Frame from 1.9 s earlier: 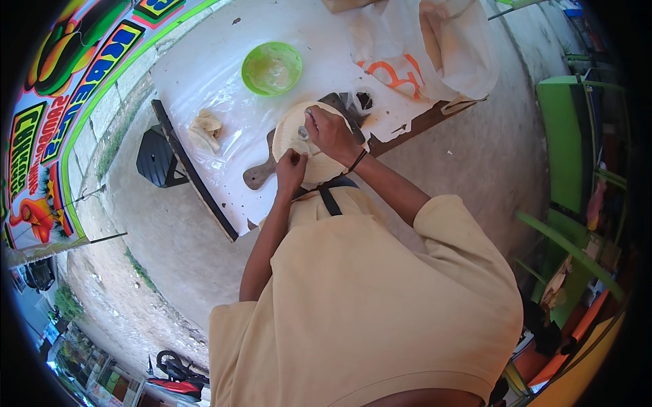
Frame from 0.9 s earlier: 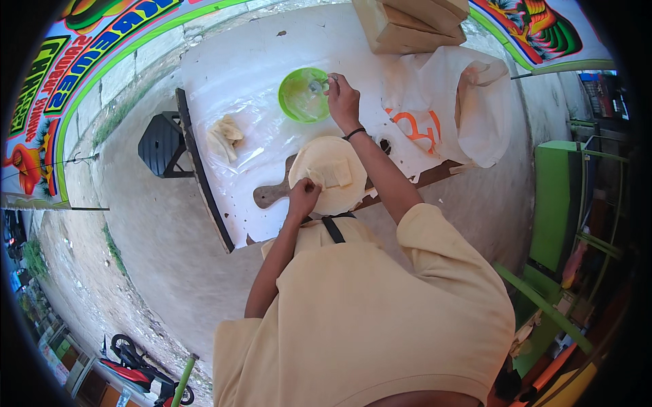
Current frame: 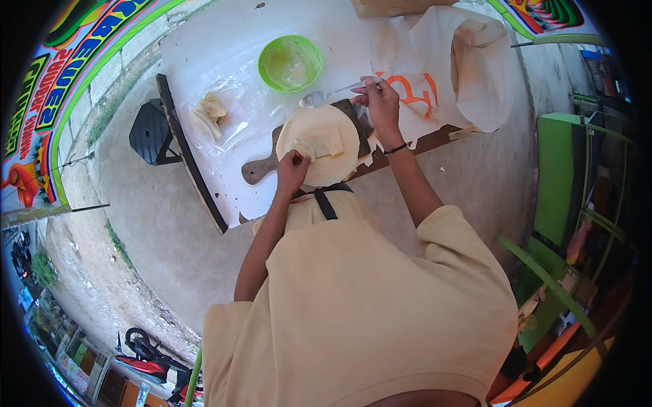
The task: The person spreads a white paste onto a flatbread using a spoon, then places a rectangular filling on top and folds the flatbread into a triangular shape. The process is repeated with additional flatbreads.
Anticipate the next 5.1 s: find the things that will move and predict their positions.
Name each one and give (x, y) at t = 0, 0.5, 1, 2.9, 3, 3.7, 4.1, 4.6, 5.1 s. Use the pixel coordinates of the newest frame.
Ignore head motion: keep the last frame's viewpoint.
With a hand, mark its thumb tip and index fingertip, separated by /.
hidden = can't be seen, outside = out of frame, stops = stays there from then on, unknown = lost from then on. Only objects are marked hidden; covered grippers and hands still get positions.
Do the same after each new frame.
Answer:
metal spoon: (332, 93) (328, 139) (335, 131) (309, 75) (309, 75) (315, 69) (307, 71) stops
folded rectangular wrapper: (320, 144) (321, 149) (323, 147) (322, 148) (323, 148) (327, 144) (320, 140) (236, 110) (230, 98)
left hand: (309, 157)/(301, 163) (307, 157)/(301, 162) (306, 157)/(300, 161) (325, 178)/(312, 145) (325, 183)/(313, 149) (314, 151)/(301, 132) (316, 149)/(304, 139) (234, 116)/(235, 107) (293, 148)/(296, 154)
right hand: (366, 80)/(358, 81) (344, 131)/(340, 128) (358, 119)/(352, 118) (328, 75)/(324, 72) (327, 75)/(323, 72) (339, 71)/(334, 65) (333, 130)/(349, 110) (346, 129)/(357, 116) (352, 136)/(358, 125)

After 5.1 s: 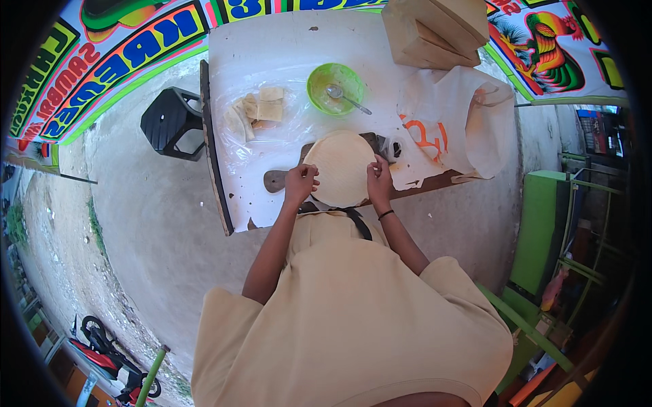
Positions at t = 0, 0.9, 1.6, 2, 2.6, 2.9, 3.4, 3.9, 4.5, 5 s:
thin round wrapper sheet: (340, 168) (329, 163) (327, 164) (331, 160) (330, 159) (331, 160) stops
left hand: (315, 166)/(315, 173) (341, 199)/(337, 191) (328, 176)/(324, 178) (345, 179)/(341, 173) (350, 182)/(341, 172) (350, 182)/(342, 173) (341, 175)/(339, 174) (316, 176)/(312, 168) (311, 162)/(300, 154) (314, 162)/(309, 161)
right hand: (368, 166)/(375, 157) (360, 191)/(360, 186) (358, 177)/(357, 173) (343, 166)/(341, 160) (350, 168)/(344, 170) (350, 167)/(344, 170) (347, 170)/(343, 162) (353, 164)/(363, 153) (352, 167)/(363, 145) (335, 165)/(336, 159)

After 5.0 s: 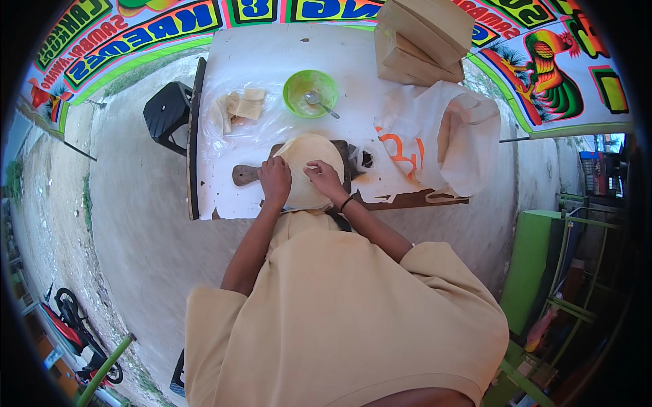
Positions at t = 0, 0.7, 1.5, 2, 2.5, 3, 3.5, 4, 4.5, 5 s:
left hand: (285, 165)/(281, 164) (278, 168)/(281, 156) (301, 159)/(297, 157) (299, 164)/(300, 152) (303, 163)/(304, 146) (312, 165)/(309, 157) (293, 179)/(294, 175) (317, 177)/(320, 164) (302, 185)/(306, 181) (315, 180)/(318, 175)
right hand: (305, 170)/(308, 165) (292, 162)/(299, 166) (294, 175)/(300, 176) (314, 141)/(323, 137) (306, 145)/(309, 142) (306, 150)/(313, 147) (311, 146)/(313, 142) (314, 169)/(325, 163) (321, 165)/(330, 165) (316, 170)/(326, 165)

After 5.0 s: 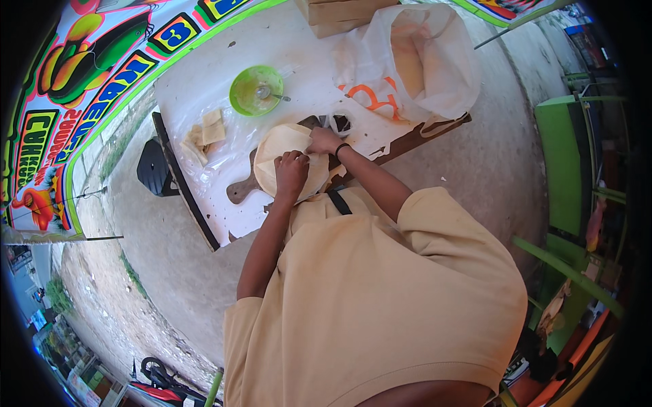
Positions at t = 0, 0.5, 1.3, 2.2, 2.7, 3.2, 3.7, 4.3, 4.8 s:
left hand: (305, 164)/(306, 159) (302, 177)/(304, 171) (314, 168)/(312, 165) (297, 168)/(292, 170) (311, 158)/(305, 173) (310, 165)/(308, 180) (311, 169)/(314, 183) (307, 172)/(309, 184) (305, 178)/(306, 184)
right hand: (305, 153)/(313, 143) (305, 150)/(315, 142) (308, 153)/(321, 151) (309, 162)/(320, 164) (308, 162)/(315, 167) (309, 162)/(318, 168) (308, 169)/(316, 172) (312, 162)/(318, 168) (317, 164)/(319, 163)

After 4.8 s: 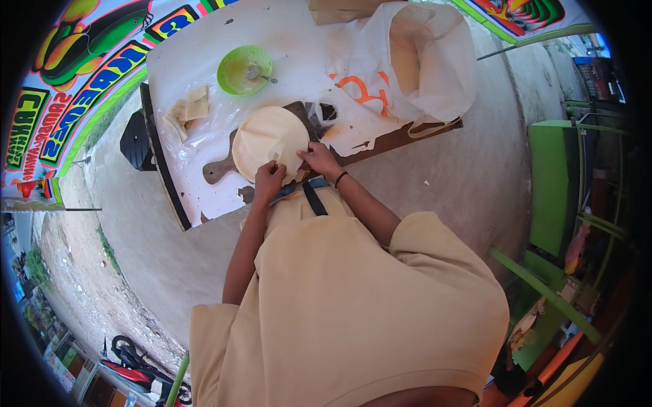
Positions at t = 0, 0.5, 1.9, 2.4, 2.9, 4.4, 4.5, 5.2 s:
left hand: (282, 166)/(283, 172) (289, 166)/(282, 173) (282, 166)/(279, 171) (280, 171)/(278, 176) (288, 162)/(282, 164) (271, 166)/(267, 177) (272, 163)/(268, 175) (259, 166)/(258, 174)
right hand: (297, 153)/(299, 152) (290, 162)/(292, 164) (291, 162)/(294, 167) (285, 171)/(287, 176) (293, 162)/(295, 166) (287, 143)/(291, 143) (288, 142)/(292, 141) (290, 135)/(294, 136)

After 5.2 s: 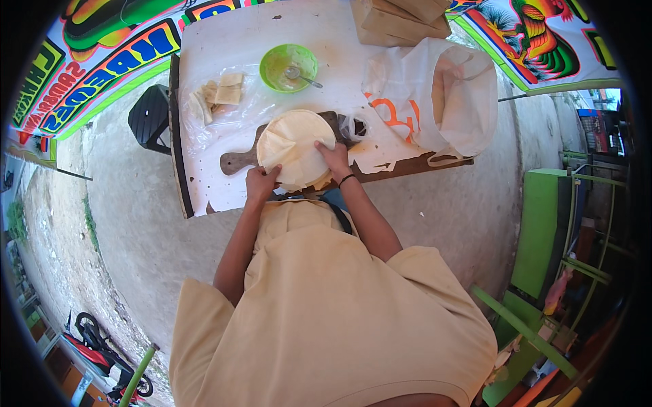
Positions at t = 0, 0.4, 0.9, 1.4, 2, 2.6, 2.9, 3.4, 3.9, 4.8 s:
thin round wrapper sheet: (294, 156) (294, 157) (290, 159) (292, 160) (284, 164) (279, 168) (277, 170) (273, 172) (267, 172) (254, 178)
left hand: (280, 166)/(275, 174) (275, 173)/(272, 184) (268, 178)/(267, 186) (273, 175)/(271, 184) (276, 178)/(271, 190) (269, 182)/(266, 194) (266, 185)/(264, 195) (260, 185)/(259, 195) (252, 186)/(250, 193) (232, 184)/(232, 184)
right hand: (315, 143)/(318, 145) (316, 143)/(320, 144) (317, 142)/(319, 144) (318, 161)/(326, 155) (290, 156)/(287, 137) (289, 155)/(287, 136) unknown

